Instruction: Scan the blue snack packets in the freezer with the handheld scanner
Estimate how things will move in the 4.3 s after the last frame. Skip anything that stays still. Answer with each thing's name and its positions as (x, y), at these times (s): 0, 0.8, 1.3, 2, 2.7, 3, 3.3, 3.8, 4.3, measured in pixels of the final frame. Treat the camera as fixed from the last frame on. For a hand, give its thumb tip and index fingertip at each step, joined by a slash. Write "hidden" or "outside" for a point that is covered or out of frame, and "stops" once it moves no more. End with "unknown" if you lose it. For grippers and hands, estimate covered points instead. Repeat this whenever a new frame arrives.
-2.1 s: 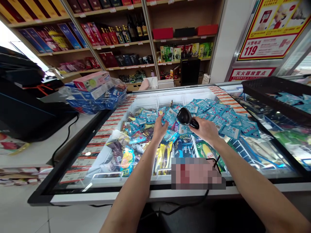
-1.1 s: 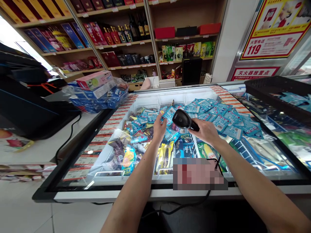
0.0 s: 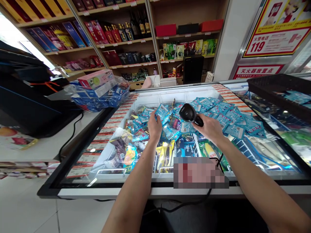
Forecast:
black handheld barcode scanner: (190, 114) (193, 113) (194, 113) (189, 117) (184, 121) stops
blue snack packet: (163, 114) (154, 120) hidden hidden hidden hidden hidden hidden hidden
blue snack packet: hidden hidden (178, 126) (172, 122) (168, 117) stops
left hand: (159, 117)/(157, 111) (168, 121)/(168, 119) (184, 133)/(188, 126) (175, 127)/(167, 116) (166, 120)/(165, 113) stops
right hand: (194, 123)/(196, 117) (196, 121)/(200, 116) (196, 121)/(200, 116) (193, 125)/(197, 121) (190, 129)/(190, 120) stops

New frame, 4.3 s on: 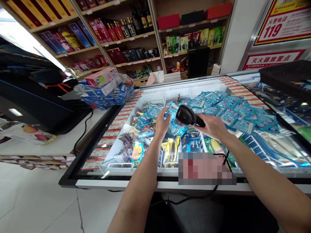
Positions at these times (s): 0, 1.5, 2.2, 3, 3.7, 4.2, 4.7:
black handheld barcode scanner: (188, 116) (195, 110) (197, 109) (200, 107) (194, 111) (191, 114) (192, 113)
blue snack packet: (172, 112) (159, 117) (156, 117) hidden hidden hidden hidden
blue snack packet: hidden hidden (183, 109) (183, 109) (177, 110) stops
left hand: (170, 115)/(169, 109) (171, 118)/(172, 116) (167, 116)/(166, 111) (186, 113)/(178, 108) (175, 115)/(172, 108) stops
right hand: (195, 125)/(194, 117) (199, 119)/(202, 113) (201, 117)/(204, 112) (203, 115)/(206, 110) (198, 120)/(201, 115) (196, 122)/(197, 117) (196, 122)/(198, 117)

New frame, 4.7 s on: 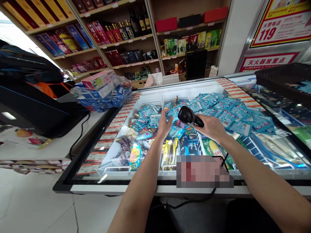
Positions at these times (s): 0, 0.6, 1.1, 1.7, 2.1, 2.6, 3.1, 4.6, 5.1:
black handheld barcode scanner: (189, 116) (189, 116) (189, 116) (190, 115) (191, 114) (197, 110) (199, 111) (194, 116) (194, 116)
blue snack packet: (174, 113) (174, 113) (175, 113) (172, 113) (163, 117) (154, 118) hidden hidden hidden
left hand: (173, 117)/(170, 111) (173, 118)/(170, 112) (173, 118)/(170, 111) (168, 117)/(165, 109) (172, 121)/(174, 117) (167, 119)/(166, 115) (193, 124)/(188, 121) (175, 116)/(173, 113) (175, 116)/(173, 113)
right hand: (194, 125)/(195, 119) (194, 125)/(196, 119) (194, 125)/(196, 120) (194, 124)/(197, 118) (196, 123)/(197, 116) (200, 119)/(202, 112) (203, 118)/(204, 111) (199, 125)/(198, 117) (199, 125)/(198, 117)

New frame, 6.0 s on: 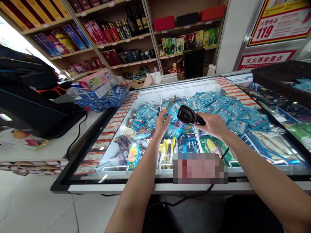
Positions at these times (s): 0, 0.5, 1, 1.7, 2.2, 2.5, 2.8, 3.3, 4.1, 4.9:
black handheld barcode scanner: (189, 115) (189, 115) (194, 110) (196, 110) (198, 108) (199, 107) (199, 104) (199, 106) (196, 108) (190, 116)
blue snack packet: (173, 113) (173, 113) (157, 112) (154, 117) hidden hidden hidden hidden hidden hidden
blue snack packet: hidden hidden hidden hidden hidden (181, 107) (181, 107) (180, 106) (176, 112) (174, 110)
left hand: (172, 115)/(170, 112) (171, 116)/(170, 112) (156, 116)/(152, 109) (164, 117)/(163, 116) (169, 117)/(170, 112) (171, 118)/(172, 114) (171, 117)/(172, 114) (185, 108)/(179, 102) (176, 116)/(170, 111) (172, 115)/(170, 111)
right hand: (195, 124)/(194, 116) (195, 123)/(195, 115) (198, 119)/(200, 113) (200, 118)/(202, 112) (202, 117)/(204, 107) (203, 116)/(205, 108) (203, 115)/(205, 106) (203, 116)/(204, 109) (202, 117)/(202, 110) (196, 124)/(196, 115)

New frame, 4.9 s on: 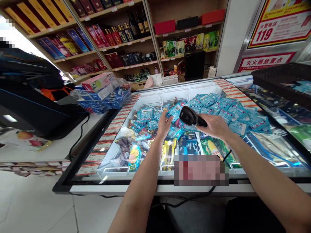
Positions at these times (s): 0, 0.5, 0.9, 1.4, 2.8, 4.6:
blue snack packet: (175, 112) (175, 112) (175, 112) (175, 112) (156, 116) hidden
left hand: (173, 116)/(171, 112) (173, 117)/(171, 112) (173, 117)/(171, 112) (173, 117)/(171, 112) (165, 118)/(166, 117) unknown

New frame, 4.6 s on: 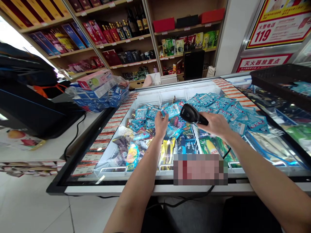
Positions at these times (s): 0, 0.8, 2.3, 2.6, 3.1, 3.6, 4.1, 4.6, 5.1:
blue snack packet: hidden hidden (178, 117) (177, 116) (176, 114) (172, 111) (171, 112) (173, 111) (168, 110)

